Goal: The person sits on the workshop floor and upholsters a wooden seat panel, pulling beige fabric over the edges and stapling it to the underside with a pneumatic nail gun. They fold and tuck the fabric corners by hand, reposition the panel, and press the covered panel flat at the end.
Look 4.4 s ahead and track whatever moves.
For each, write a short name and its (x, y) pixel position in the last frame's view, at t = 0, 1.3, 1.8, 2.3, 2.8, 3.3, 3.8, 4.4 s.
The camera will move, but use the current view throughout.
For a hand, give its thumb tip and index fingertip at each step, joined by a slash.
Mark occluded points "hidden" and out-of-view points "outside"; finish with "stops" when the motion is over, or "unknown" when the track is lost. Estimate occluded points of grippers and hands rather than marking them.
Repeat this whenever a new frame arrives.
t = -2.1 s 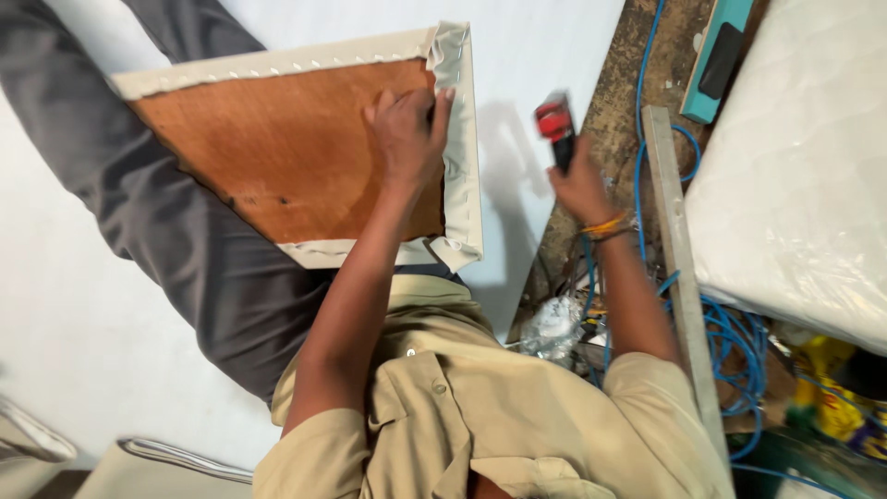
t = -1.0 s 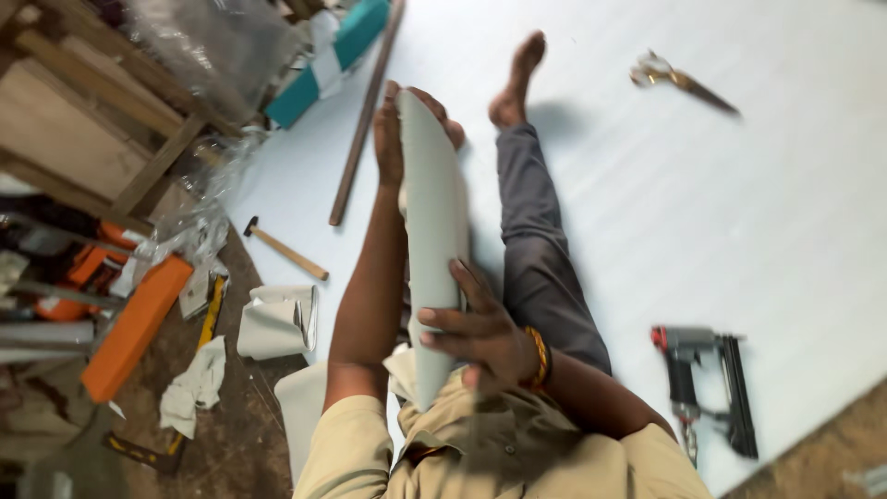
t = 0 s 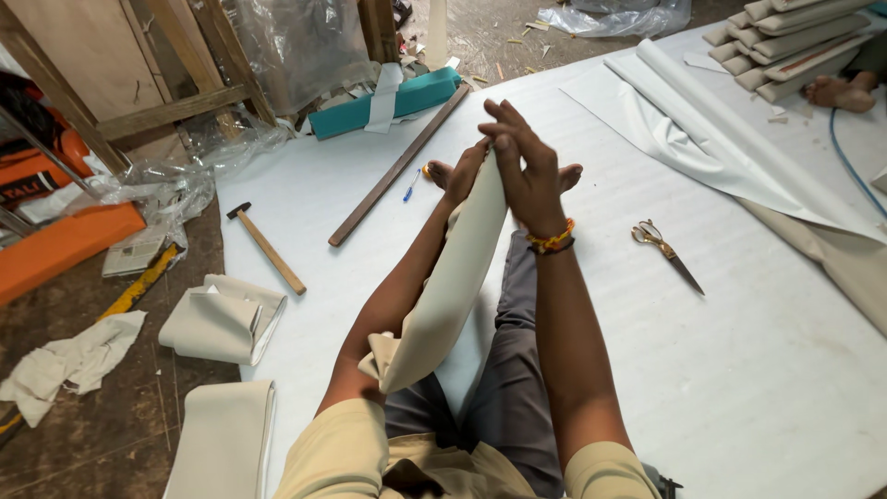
wooden seat panel with beige fabric: (450, 277) (513, 253) (531, 258) (330, 245) (554, 204) (549, 177) (499, 200) (549, 231)
left hand: (487, 134)/(510, 119) (536, 114)/(557, 140) (542, 121)/(569, 137) unknown
right hand: (502, 136)/(483, 124) (540, 118)/(531, 132) (600, 166)/(581, 155) (516, 319)/(486, 309) (656, 280)/(641, 267) (571, 283)/(592, 253) (501, 305)/(513, 292) (598, 191)/(595, 157)

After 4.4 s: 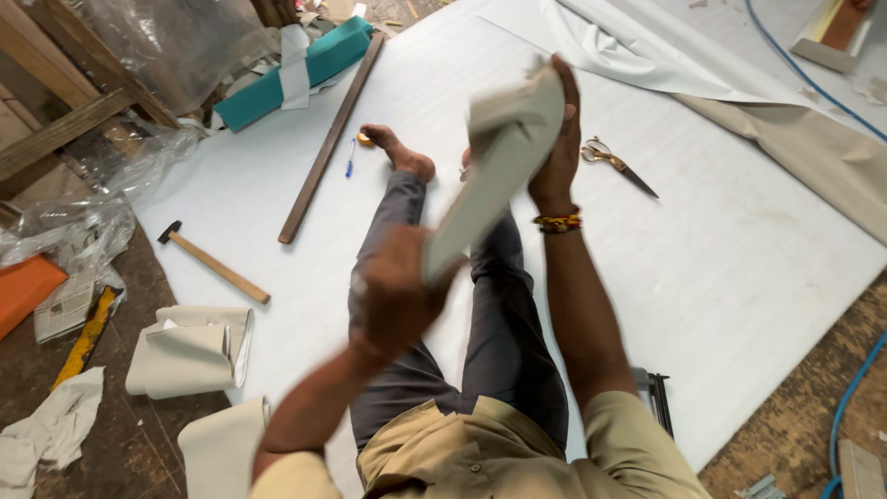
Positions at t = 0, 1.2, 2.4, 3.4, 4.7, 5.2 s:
wooden seat panel with beige fabric: (496, 173) (515, 333) (478, 341) (503, 297) (508, 293) (517, 305)
left hand: (475, 268)/(433, 234) (604, 296)/(606, 279) (536, 291)/(523, 281) (569, 300)/(574, 281) (559, 284)/(557, 278) (573, 292)/(554, 292)
right hand: (536, 119)/(525, 83) (605, 397)/(643, 315) (543, 378)/(552, 339) (582, 301)/(591, 283) (568, 303)/(574, 307) (553, 312)/(572, 303)

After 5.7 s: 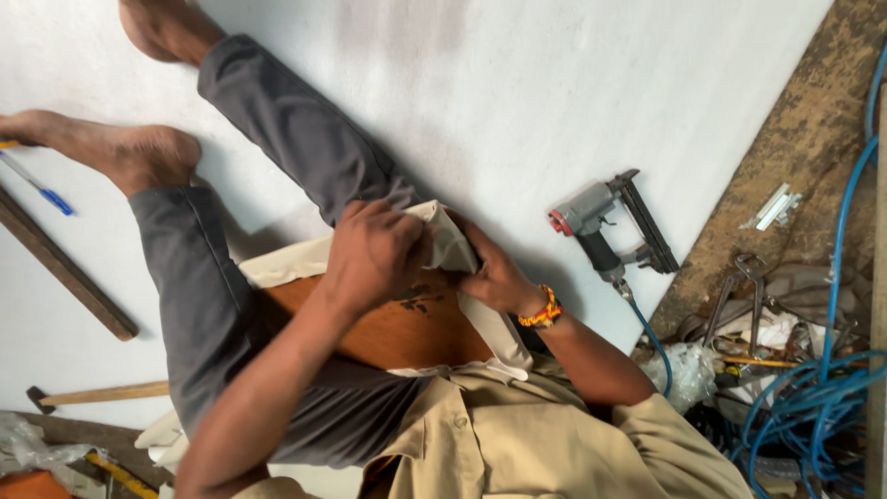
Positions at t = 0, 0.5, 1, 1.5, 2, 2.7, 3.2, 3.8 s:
wooden seat panel with beige fabric: (391, 298) (386, 297) (389, 299) (398, 290) (373, 296) (353, 298) (350, 300) (364, 306)
grey and red pneumatic nail gun: (610, 225) (610, 225) (610, 225) (610, 225) (614, 222) (549, 221) (535, 217) (607, 186)
left hand: (432, 232)/(411, 239) (433, 230)/(417, 247) (427, 233)/(406, 246) (419, 217)/(394, 239) (434, 211)/(416, 237) (446, 214)/(429, 238) (449, 211)/(433, 233) (445, 208)/(430, 228)
right hand: (447, 282)/(444, 213) (460, 279)/(420, 208) (447, 292)/(444, 213) (531, 217)/(531, 211) (588, 252)/(614, 229) (563, 243)/(536, 194) (564, 251)/(527, 195) (615, 226)/(625, 176)

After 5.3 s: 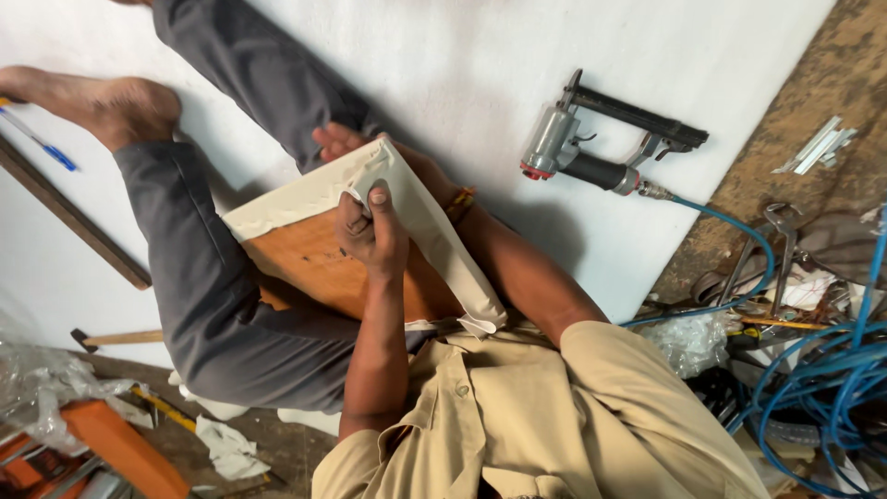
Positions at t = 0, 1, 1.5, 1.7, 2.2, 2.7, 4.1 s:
wooden seat panel with beige fabric: (363, 247) (356, 242) (344, 254) (335, 258) (334, 253) (339, 249) (353, 273)
grey and red pneumatic nail gun: (603, 139) (603, 139) (593, 136) (597, 131) (434, 172) (455, 183) (595, 123)
left hand: (376, 187)/(382, 187) (372, 173)/(381, 198) (385, 161)/(385, 176) (382, 155)/(377, 166) (386, 147)/(377, 145) (393, 145)/(392, 155) (353, 232)/(362, 230)
right hand: (376, 123)/(322, 119) (427, 205)/(396, 144) (569, 183)/(591, 150) (591, 168)/(601, 137) (482, 185)/(466, 154) (510, 186)/(493, 164) (428, 275)/(396, 223)

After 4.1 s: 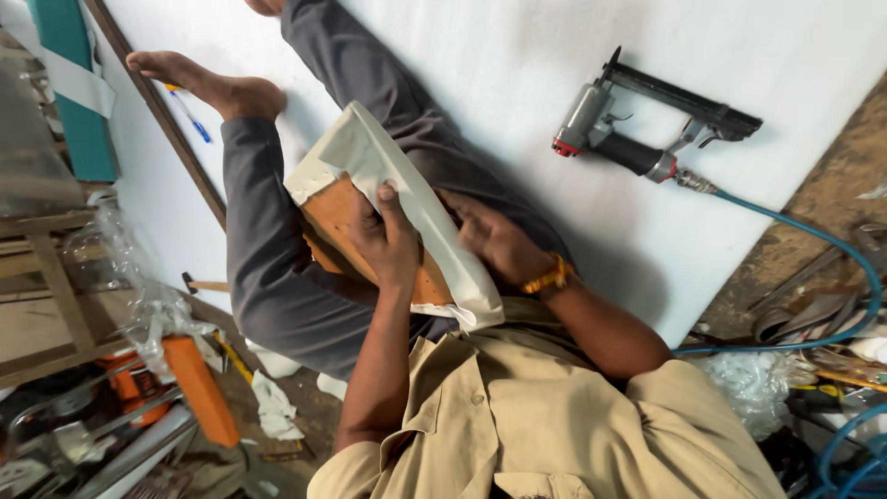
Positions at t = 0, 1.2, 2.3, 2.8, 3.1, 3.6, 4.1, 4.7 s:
wooden seat panel with beige fabric: (385, 225) (391, 176) (386, 187) (379, 192) (384, 192) (384, 190) (388, 192) (277, 267)
grey and red pneumatic nail gun: (640, 122) (640, 122) (631, 108) (475, 101) (420, 116) (577, 44) (595, 131) (616, 146)
left hand: (389, 186)/(400, 190) (410, 130)/(417, 156) (425, 114)/(434, 142) (423, 109)/(430, 140) (425, 105)/(434, 137) (426, 104)/(433, 133) (450, 230)/(400, 198) (418, 305)/(351, 296)
right hand: (450, 238)/(431, 191) (474, 75)/(436, 66) (616, 160)/(642, 123) (534, 117)/(512, 86) (478, 115)/(469, 93) (614, 96)/(622, 40) (556, 137)/(557, 128) (350, 273)/(305, 238)

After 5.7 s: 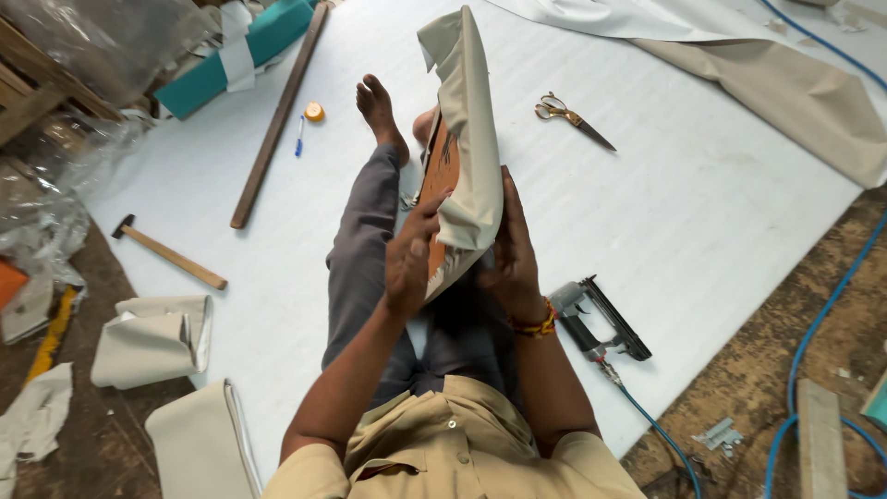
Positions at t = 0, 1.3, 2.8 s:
wooden seat panel with beige fabric: (457, 159) (349, 163) (420, 233)
left hand: (425, 245)/(455, 218) (347, 229)/(300, 158) (438, 344)/(397, 291)
right hand: (473, 257)/(510, 183) (370, 67)/(369, 34) (496, 197)/(479, 218)

